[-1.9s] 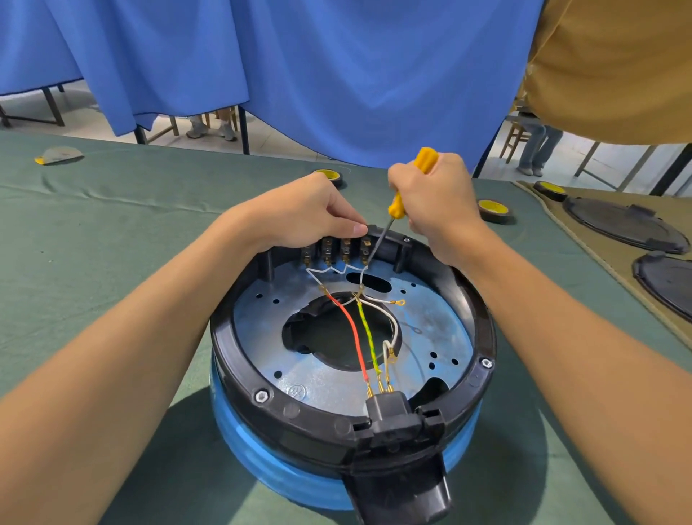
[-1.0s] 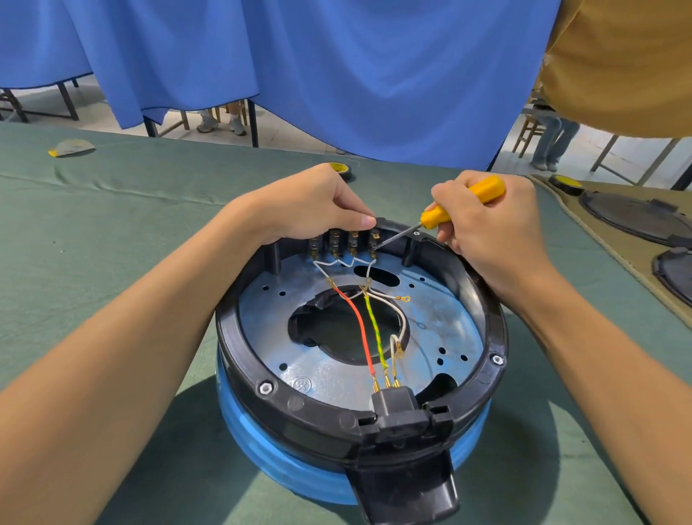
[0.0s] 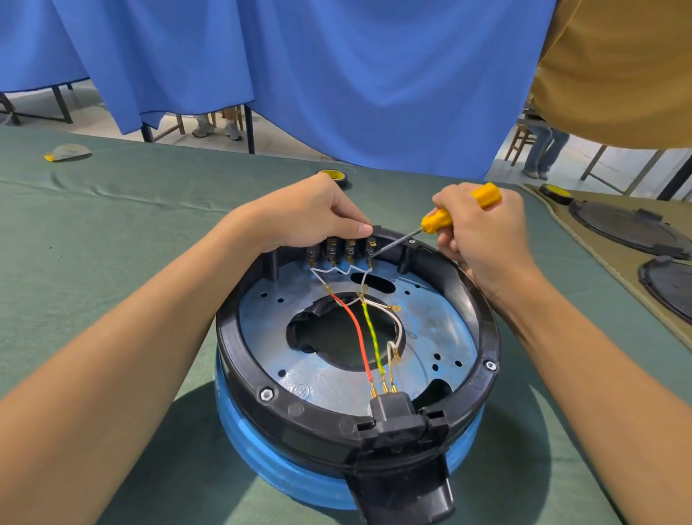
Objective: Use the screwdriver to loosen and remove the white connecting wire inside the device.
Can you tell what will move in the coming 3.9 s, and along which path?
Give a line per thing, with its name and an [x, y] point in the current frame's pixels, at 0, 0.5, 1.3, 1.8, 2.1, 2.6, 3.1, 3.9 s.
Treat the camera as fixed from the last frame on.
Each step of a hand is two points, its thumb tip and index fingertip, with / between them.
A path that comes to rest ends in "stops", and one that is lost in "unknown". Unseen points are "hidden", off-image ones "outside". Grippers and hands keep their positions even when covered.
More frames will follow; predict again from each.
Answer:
yellow-handled screwdriver: [432, 223] [421, 216] [409, 225] [402, 213] [392, 194] [405, 222] [392, 228] [375, 198]
left hand: [368, 226]/[371, 227] [368, 227]/[372, 230] [355, 227]/[360, 230] [352, 226]/[360, 226] [352, 227]/[360, 225] [353, 225]/[360, 227] [341, 230]/[360, 231] [337, 227]/[350, 228]
right hand: [438, 195]/[435, 226] [416, 199]/[433, 210] [409, 192]/[408, 225] [404, 187]/[411, 221] [390, 180]/[409, 174] [405, 195]/[420, 224] [387, 188]/[392, 229] [367, 181]/[383, 189]

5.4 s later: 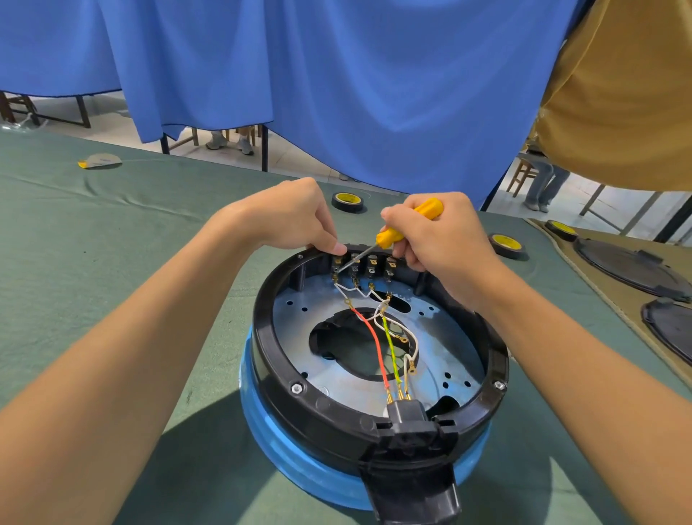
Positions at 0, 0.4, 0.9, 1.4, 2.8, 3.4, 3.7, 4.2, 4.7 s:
yellow-handled screwdriver: [387, 237] [380, 218] [394, 262] [401, 275] [378, 220] [425, 250] [490, 229] [456, 270] [469, 291]
black and blue electric cooker base: [376, 368] [378, 369] [380, 371] [379, 372] [371, 369] [374, 371] [366, 355] [358, 341] [354, 336]
left hand: [346, 248]/[337, 250] [347, 247]/[338, 250] [348, 247]/[338, 250] [348, 249]/[342, 248] [347, 249]/[341, 247] [347, 249]/[343, 249] [348, 239]/[344, 242] [351, 231]/[347, 236] [359, 227]/[310, 242]
right hand: [386, 210]/[393, 242] [379, 202]/[388, 211] [377, 263]/[377, 262] [383, 266]/[379, 271] [375, 214]/[391, 217] [407, 240]/[421, 238] [486, 207]/[507, 222] [462, 248]/[469, 257] [465, 267]/[477, 252]

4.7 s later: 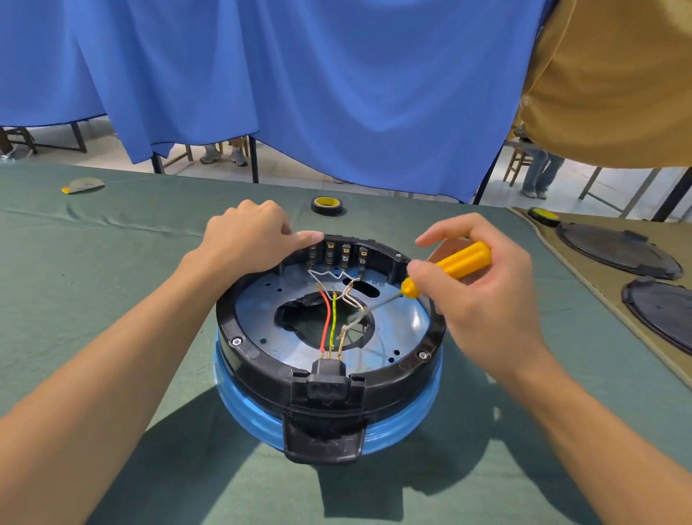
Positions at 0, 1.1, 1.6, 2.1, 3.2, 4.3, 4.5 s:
yellow-handled screwdriver: [416, 286] [397, 294] [401, 308] [383, 321] [373, 322] [372, 331] [376, 326]
black and blue electric cooker base: [330, 338] [321, 314] [325, 313] stops
left hand: [325, 231]/[282, 249] [298, 244]/[282, 221] [326, 269]/[294, 299] [318, 258]/[291, 280] [294, 277]/[261, 309] [282, 266]/[264, 298] [286, 266]/[264, 300]
right hand: [411, 262]/[420, 247] [394, 270]/[400, 279] [383, 310]/[395, 307] [372, 325]/[360, 322] [360, 325]/[371, 333] [350, 326]/[383, 354] [357, 321]/[374, 345]

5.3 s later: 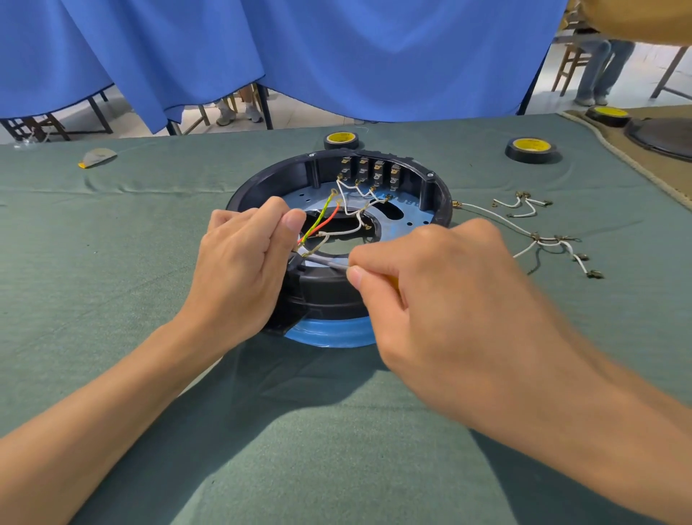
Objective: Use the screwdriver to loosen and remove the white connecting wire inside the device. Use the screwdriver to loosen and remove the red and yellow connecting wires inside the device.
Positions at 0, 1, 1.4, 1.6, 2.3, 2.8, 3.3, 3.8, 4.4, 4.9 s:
yellow-handled screwdriver: [346, 266] [346, 261] [458, 142] [416, 161] [414, 110] [633, 139] [645, 220] [580, 208] [481, 186] [452, 175]
black and blue electric cooker base: [338, 249] [339, 247] [340, 249] [338, 249] [341, 251] [337, 248] [338, 247] [344, 252] [337, 234] [330, 230]
white branched connecting wire: [359, 213] [359, 213] [359, 213] [359, 213] [375, 179] [566, 151] [605, 211] [617, 205] stops
left hand: [286, 205]/[273, 249] [287, 207]/[276, 251] [294, 206]/[276, 248] [317, 217]/[290, 246] [330, 202]/[302, 232] [444, 199]/[411, 202] [489, 246]/[461, 168] [399, 185]/[388, 167] [321, 201]/[318, 231] [303, 208]/[305, 232]
right hand: [359, 268]/[383, 309] [359, 273]/[387, 300] [435, 143]/[434, 172] [397, 176]/[402, 172] [393, 165]/[398, 165] [581, 164]/[566, 167] [622, 227]/[602, 225] [519, 199]/[532, 234] [426, 182]/[452, 215] [406, 192]/[411, 189]

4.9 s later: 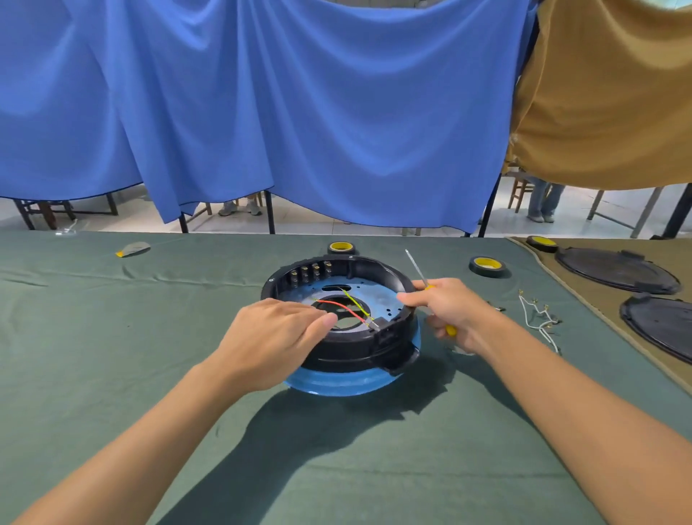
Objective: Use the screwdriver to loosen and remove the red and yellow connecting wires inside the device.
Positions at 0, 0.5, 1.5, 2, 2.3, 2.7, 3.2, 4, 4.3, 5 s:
yellow-handled screwdriver: [429, 289] [424, 286] [426, 285] [452, 315] [447, 325] [434, 314] [430, 313] [430, 315] [427, 314] [410, 309]
black and blue electric cooker base: [341, 325] [338, 332] [335, 346] [339, 356] stops
left hand: [329, 311]/[321, 325] [380, 334]/[353, 340] [419, 334]/[368, 364] [397, 300]/[367, 296] [393, 341]/[392, 282] [391, 335]/[397, 279] [390, 343]/[395, 283] [389, 342]/[398, 279] stops
right hand: [396, 299]/[400, 296] [397, 296]/[417, 306] [394, 287]/[400, 290] [439, 311]/[433, 322] [426, 316]/[425, 318] [420, 303]/[419, 313] [415, 301]/[415, 310] [419, 306]/[416, 311] [419, 307]/[416, 309] [415, 305]/[437, 328]

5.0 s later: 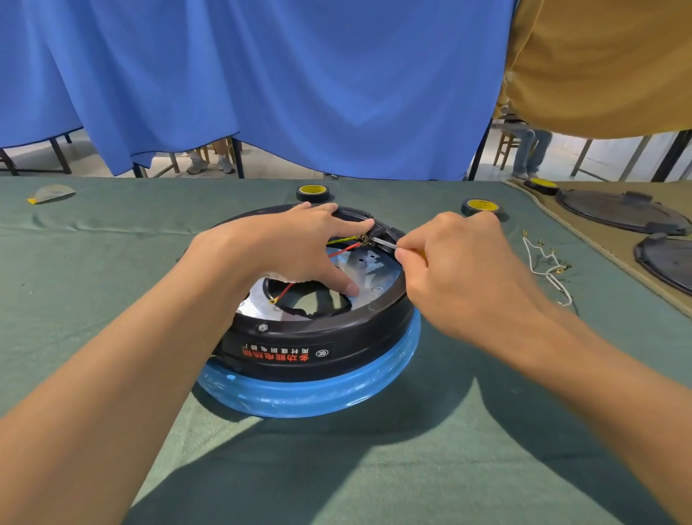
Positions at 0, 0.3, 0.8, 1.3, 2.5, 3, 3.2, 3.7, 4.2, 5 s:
yellow-handled screwdriver: [394, 247] [420, 249] [421, 245] [421, 245] [424, 238] [421, 172] [468, 178] [583, 172] [595, 258] [532, 275]
red connecting wire: [338, 253] [338, 253] [338, 253] [338, 253] hidden [338, 246] [396, 230] [511, 214] [531, 293] [477, 322]
left hand: [362, 290]/[376, 212] [362, 288]/[376, 212] [358, 277]/[376, 221] [357, 275]/[375, 218] [313, 284]/[305, 261] [334, 258]/[310, 258] [394, 229]/[377, 231] [424, 244]/[400, 237] [416, 246]/[402, 247] [412, 248]/[399, 247]
right hand: [401, 243]/[430, 270] [405, 239]/[407, 252] [410, 236]/[409, 253] [414, 236]/[412, 258] [403, 227]/[389, 243] [427, 167]/[423, 201] [421, 166]/[440, 194] [545, 202]/[550, 199] [560, 282]/[571, 283] [488, 272]/[506, 286]

